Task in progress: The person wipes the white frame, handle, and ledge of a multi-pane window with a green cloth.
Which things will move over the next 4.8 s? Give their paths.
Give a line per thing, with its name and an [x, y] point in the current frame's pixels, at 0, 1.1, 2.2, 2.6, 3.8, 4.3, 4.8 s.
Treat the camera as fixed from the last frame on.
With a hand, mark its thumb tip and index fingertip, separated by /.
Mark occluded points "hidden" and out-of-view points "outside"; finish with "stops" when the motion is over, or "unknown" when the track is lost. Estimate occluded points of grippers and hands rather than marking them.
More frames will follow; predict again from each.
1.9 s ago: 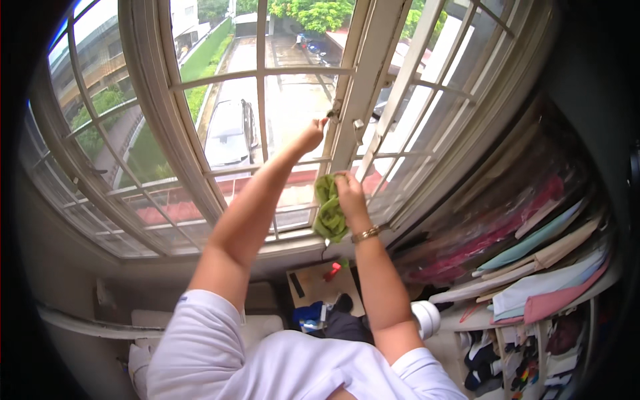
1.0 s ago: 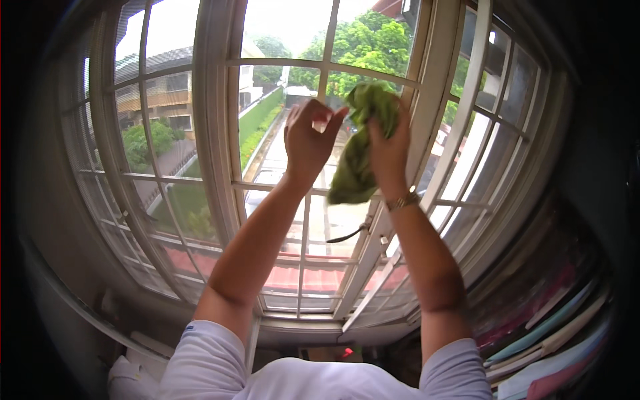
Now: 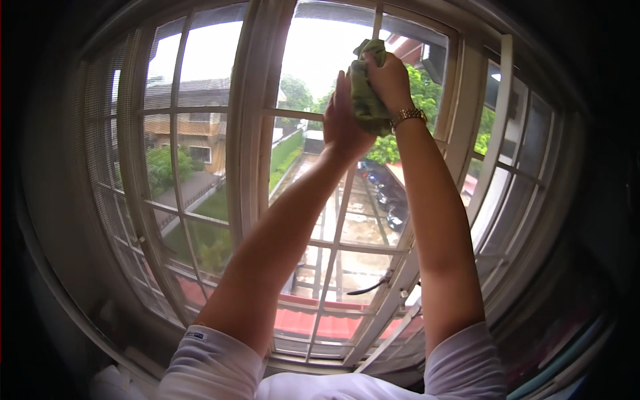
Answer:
green cloth: [367, 88] [335, 46] [381, 27] [415, 48] [502, 112] [490, 93] [537, 130]
white-framed hinged mesh window screen: [500, 205] [500, 205] [500, 205] [500, 205] [575, 179] [582, 226] [598, 216]
left hand: [380, 109]/[344, 69] [353, 101]/[352, 73] unknown
right hand: [364, 50]/[376, 58] outside outside outside [505, 35]/[509, 22] [489, 23]/[484, 2] [542, 62]/[541, 47]

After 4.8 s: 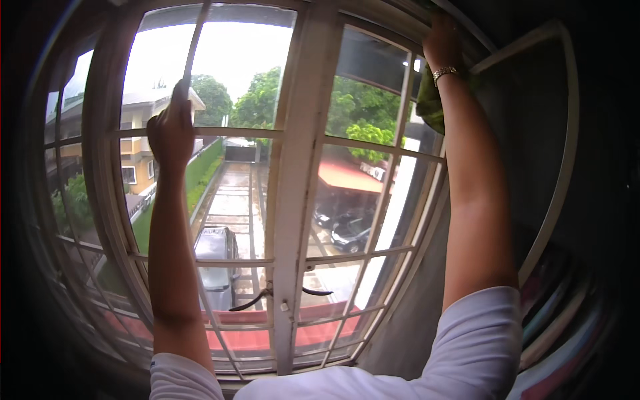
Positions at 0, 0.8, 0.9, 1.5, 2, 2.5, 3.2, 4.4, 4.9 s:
green cloth: [429, 102] [455, 114] [457, 106] [361, 80] [314, 155] [273, 275] [286, 312] [252, 152] [209, 151]
white-framed hinged mesh window screen: [525, 190] [491, 164] [396, 306] stops
left hand: [188, 96]/[181, 75] [190, 100]/[183, 81] [193, 98]/[186, 77] [198, 99]/[190, 77] [217, 111]/[197, 81] [268, 207]/[276, 199] [250, 287]/[266, 267] [194, 135]/[176, 96] [187, 139]/[179, 100]
right hand: [432, 26]/[431, 10] [455, 47]/[458, 46] [462, 42]/[466, 33] outside [344, 97]/[355, 65] [309, 228]/[322, 201] [334, 290]/[338, 269] [262, 131]/[277, 114] [204, 132]/[212, 125]

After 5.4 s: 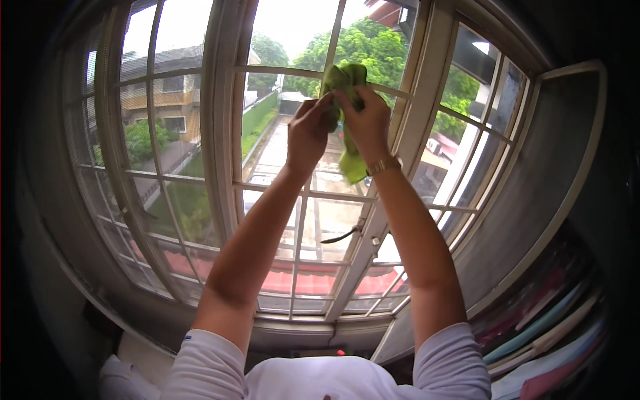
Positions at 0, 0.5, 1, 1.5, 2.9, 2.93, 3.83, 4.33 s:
green cloth: [346, 105] [411, 77] [348, 103] outside [324, 88] [321, 89] [282, 56] [284, 56]
left hand: [328, 112]/[332, 89] [351, 97]/[335, 76] [327, 110]/[326, 112] [336, 113]/[336, 115] [310, 67]/[324, 71] [306, 67]/[322, 71] [325, 139]/[323, 135] [322, 136]/[322, 128]
right hand: [337, 96]/[350, 94] [411, 76]/[411, 63] [343, 72]/[347, 66] outside [304, 110]/[308, 93] [306, 110]/[309, 92] [243, 65]/[248, 58] [246, 64]/[248, 58]

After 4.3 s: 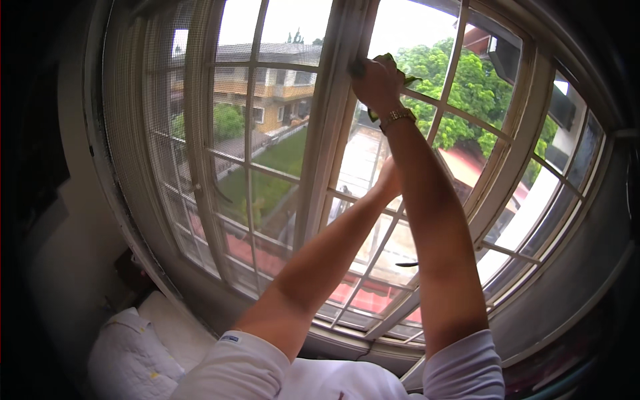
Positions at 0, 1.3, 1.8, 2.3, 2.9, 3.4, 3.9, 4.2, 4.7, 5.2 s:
green cloth: [395, 74] outside [374, 12] [368, 58] [388, 77] [404, 92] [436, 43] [431, 78] [430, 177] [427, 121]
left hand: [420, 161]/[419, 152] [385, 107]/[371, 74] [367, 117]/[357, 84] [363, 139]/[345, 105] [359, 139]/[341, 106] [360, 134]/[348, 104] [359, 137]/[345, 106] [361, 135]/[344, 106] [409, 152]/[430, 142] [399, 117]/[400, 110]
right hand: [357, 74]/[358, 68] outside [368, 6]/[365, 0] [370, 60]/[364, 53] [364, 68]/[364, 63] [406, 82]/[409, 82] [451, 13]/[456, 15] [433, 69]/[446, 72] [429, 185]/[433, 175] [424, 115]/[435, 116]

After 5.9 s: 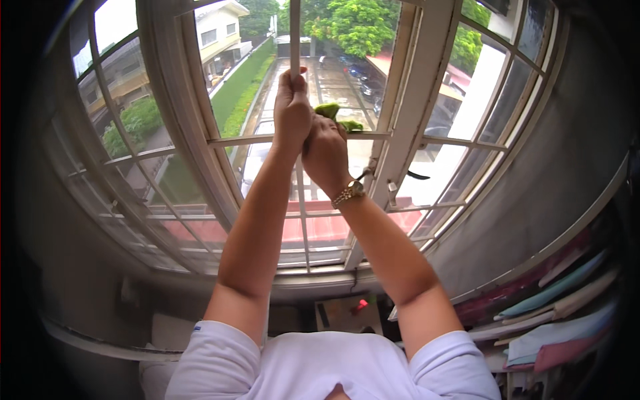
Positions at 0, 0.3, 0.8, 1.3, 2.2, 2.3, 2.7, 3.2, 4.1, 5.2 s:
green cloth: [334, 117] [361, 127] [381, 155] [361, 158] [300, 165] [344, 135] [316, 136] [327, 158] [378, 96] [410, 59]
left hand: [300, 74]/[309, 69] [297, 72]/[305, 69] [328, 145]/[328, 125] [334, 135]/[350, 130] [292, 102]/[294, 90] [295, 101]/[299, 91] [296, 103]/[297, 93] [301, 102]/[299, 92] [314, 108]/[291, 89] [405, 70]/[413, 53]
right hand: [311, 129]/[311, 114] [362, 136]/[352, 119] [397, 148]/[393, 131] [363, 160]/[365, 128] [298, 167]/[299, 156] [337, 144]/[342, 123] [309, 131]/[311, 121] [328, 156]/[329, 147] [373, 98]/[374, 86] [403, 86]/[424, 69]

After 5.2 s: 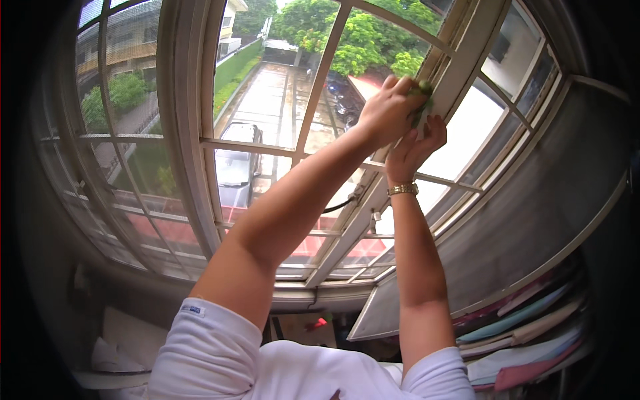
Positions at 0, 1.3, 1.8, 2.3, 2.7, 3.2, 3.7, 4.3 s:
green cloth: [421, 100] [381, 155] [337, 155] [287, 134] [243, 138] [242, 148] [239, 186] [210, 122]
left hand: [414, 110]/[426, 96] [356, 156]/[364, 136] [270, 161]/[277, 158] [291, 181]/[293, 170] [241, 178]/[249, 163] [229, 172]/[240, 167] [221, 165]/[223, 160] [203, 159]/[201, 144]
right hand: [411, 125]/[432, 112] [373, 149]/[392, 127] [316, 153]/[312, 140] [285, 148]/[284, 129] [241, 145]/[238, 130] [244, 163]/[242, 140] [255, 167]/[252, 144] [200, 138]/[205, 120]

